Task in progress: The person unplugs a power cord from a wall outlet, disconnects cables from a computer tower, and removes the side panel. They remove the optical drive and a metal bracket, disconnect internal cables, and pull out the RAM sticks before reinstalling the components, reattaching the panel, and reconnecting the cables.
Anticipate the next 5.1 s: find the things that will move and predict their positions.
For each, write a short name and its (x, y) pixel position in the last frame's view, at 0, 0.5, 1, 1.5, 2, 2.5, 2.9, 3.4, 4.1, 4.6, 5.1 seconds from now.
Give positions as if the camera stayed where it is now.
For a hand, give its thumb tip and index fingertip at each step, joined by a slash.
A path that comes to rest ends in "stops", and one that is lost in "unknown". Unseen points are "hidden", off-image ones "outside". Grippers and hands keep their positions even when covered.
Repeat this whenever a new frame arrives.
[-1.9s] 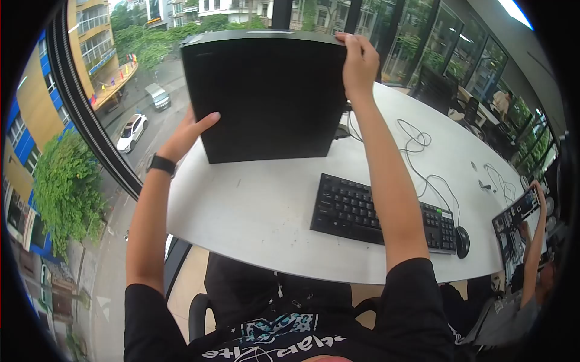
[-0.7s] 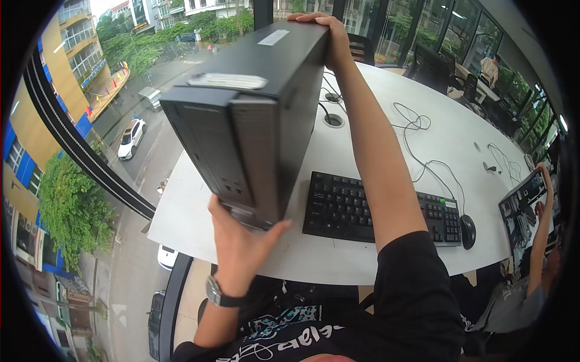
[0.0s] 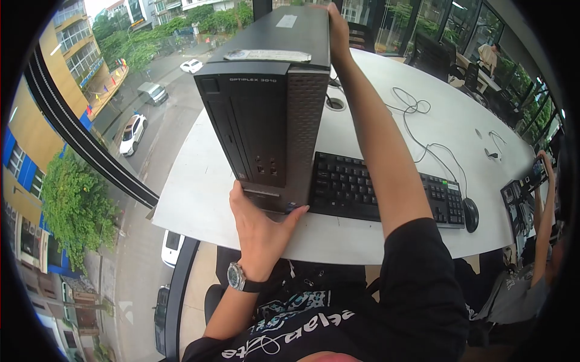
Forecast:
black desktop computer tower: (270, 109) (272, 105) (286, 105) (277, 126) (275, 148) (256, 181) stops
black power cord: (325, 214) (325, 214) (325, 214) (325, 214) (325, 214) (325, 214) (325, 214) (329, 214) (318, 218) (316, 222) (319, 215)
left hand: (301, 212)/(236, 179) (289, 212)/(241, 175) (281, 206)/(237, 173) (284, 206)/(245, 171) (289, 215)/(247, 173) (268, 260)/(234, 247) (327, 303)/(327, 300) (320, 282)/(318, 272) (312, 267)/(311, 263) (312, 268)/(311, 263) (306, 266)/(305, 263)
right hand: (328, 9)/(308, 9) (467, 173)/(473, 166) (487, 196)/(480, 193) (483, 197)/(475, 198) (482, 204)/(481, 199) (481, 216)/(482, 209) (391, 250)/(391, 245) (340, 146)/(354, 149) (353, 138)/(352, 143) (353, 135)/(348, 142) (361, 129)/(352, 136)

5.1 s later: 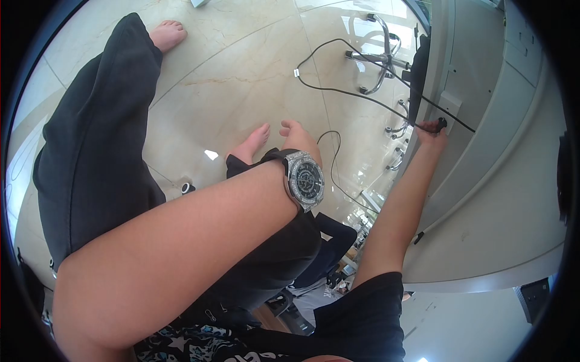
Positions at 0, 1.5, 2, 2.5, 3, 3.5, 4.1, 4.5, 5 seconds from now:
left hand: (304, 177)/(294, 159) (242, 169)/(246, 152) (196, 215)/(180, 173) (161, 232)/(138, 178) (115, 164)/(124, 167) (166, 127)/(165, 132) (188, 127)/(178, 132) (191, 95)/(177, 92) (371, 207)/(408, 159)
right hand: (444, 131)/(437, 121) (276, 211)/(279, 199) (301, 198)/(302, 193) (308, 211)/(304, 207) (334, 213)/(327, 207) (353, 204)/(345, 199) (348, 200)/(340, 196) stops

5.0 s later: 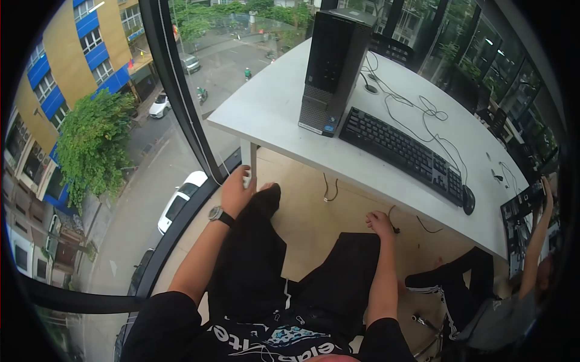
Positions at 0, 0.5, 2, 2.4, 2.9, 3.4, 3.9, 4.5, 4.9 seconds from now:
black desktop computer tower: (333, 72) (333, 72) (333, 72) (333, 72) (333, 72) (333, 72) (333, 72) (319, 54) (317, 56)
black power cord: (327, 197) (327, 197) (306, 195) (317, 201) (371, 105) stops
left hand: (255, 181)/(250, 173) (332, 257)/(335, 246) (319, 212)/(317, 211) (322, 217)/(321, 217) (321, 219)/(321, 217) (298, 212)/(304, 204) (293, 104)/(290, 81) (340, 95)/(276, 47) (338, 94)/(273, 50)
right hand: (369, 214)/(368, 218) (373, 243)/(377, 246) (374, 130)/(368, 137) (369, 130)/(381, 136) (358, 154)/(370, 151) (344, 226)/(347, 220) (393, 216)/(379, 214) (361, 38)/(345, 46) (354, 39)/(336, 42)

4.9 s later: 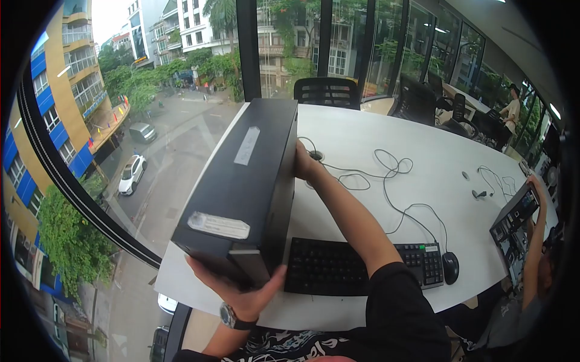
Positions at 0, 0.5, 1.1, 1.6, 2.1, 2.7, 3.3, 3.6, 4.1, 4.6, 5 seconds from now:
black desktop computer tower: (246, 190) (228, 186) (237, 181) (239, 170) (245, 169) (233, 171) stops
thin black mouse USB cable: (353, 182) (353, 182) (353, 182) (353, 182) (353, 182) (353, 182) (353, 182) (353, 182) (357, 193) (368, 202) (356, 181)
left hand: (278, 271)/(186, 255) (184, 246)/(152, 216) (167, 201)/(162, 184) (168, 180)/(179, 167) (170, 178)/(185, 170) (160, 185)/(173, 173) (157, 187)/(169, 174) (154, 188)/(168, 175) (158, 185)/(171, 173) (155, 185)/(166, 175) (152, 182)/(165, 174)
right hand: (288, 132)/(269, 139) (308, 141)/(283, 147) (313, 162)/(290, 166) (312, 199)/(312, 184) (345, 188)/(345, 183) (424, 142)/(423, 146) (322, 130)/(325, 131) (302, 151)/(302, 148) (322, 199)/(324, 196) (427, 190)/(428, 187) (419, 231)/(420, 228)

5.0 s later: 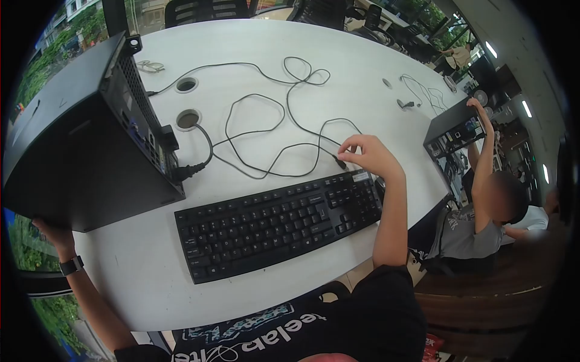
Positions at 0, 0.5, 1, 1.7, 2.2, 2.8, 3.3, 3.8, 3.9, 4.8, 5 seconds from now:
black power cord: (209, 156) (209, 156) (203, 136) (204, 162) (208, 164) (207, 165) (219, 164) (196, 130) (196, 130) (208, 128) (208, 128)
thin black mouse USB cable: (263, 167) (263, 167) (263, 167) (263, 167) (263, 167) (263, 167) (263, 167) (255, 129) (238, 125) (243, 188) (243, 188)
right hand: (341, 160)/(342, 155) (329, 141)/(328, 140) (188, 184)/(197, 170) (190, 183)/(200, 172) (192, 189)/(201, 176) (209, 178)/(202, 171) (226, 165)/(211, 169) (229, 100)/(238, 97) (210, 100)/(215, 95) (223, 163)/(217, 150) (223, 160)/(216, 149)

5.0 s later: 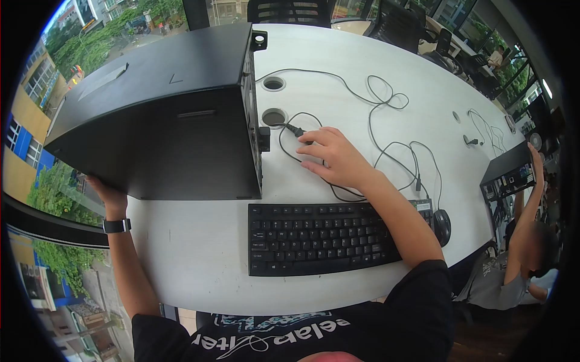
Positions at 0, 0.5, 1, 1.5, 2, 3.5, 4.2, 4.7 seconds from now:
black desktop computer tower: (165, 122) (165, 123) (165, 123) (156, 136) (159, 131) (127, 181) (143, 173) (173, 128)
black power cord: (295, 130) (293, 133) (292, 133) (282, 138) (282, 138) (282, 138) (282, 138) hidden
left hand: (84, 177)/(95, 152) (84, 177)/(95, 152) (85, 176)/(96, 150) (95, 163)/(116, 141) (103, 158)/(111, 133) (91, 245)/(112, 223) (98, 194)/(121, 160) (114, 109)/(145, 102)
right hand: (307, 165)/(302, 153) (307, 164)/(301, 154) (309, 159)/(303, 151) (268, 142)/(276, 76) (258, 104)/(244, 92) (176, 64)/(186, 64) (142, 92)/(133, 94) (91, 294)/(55, 285)

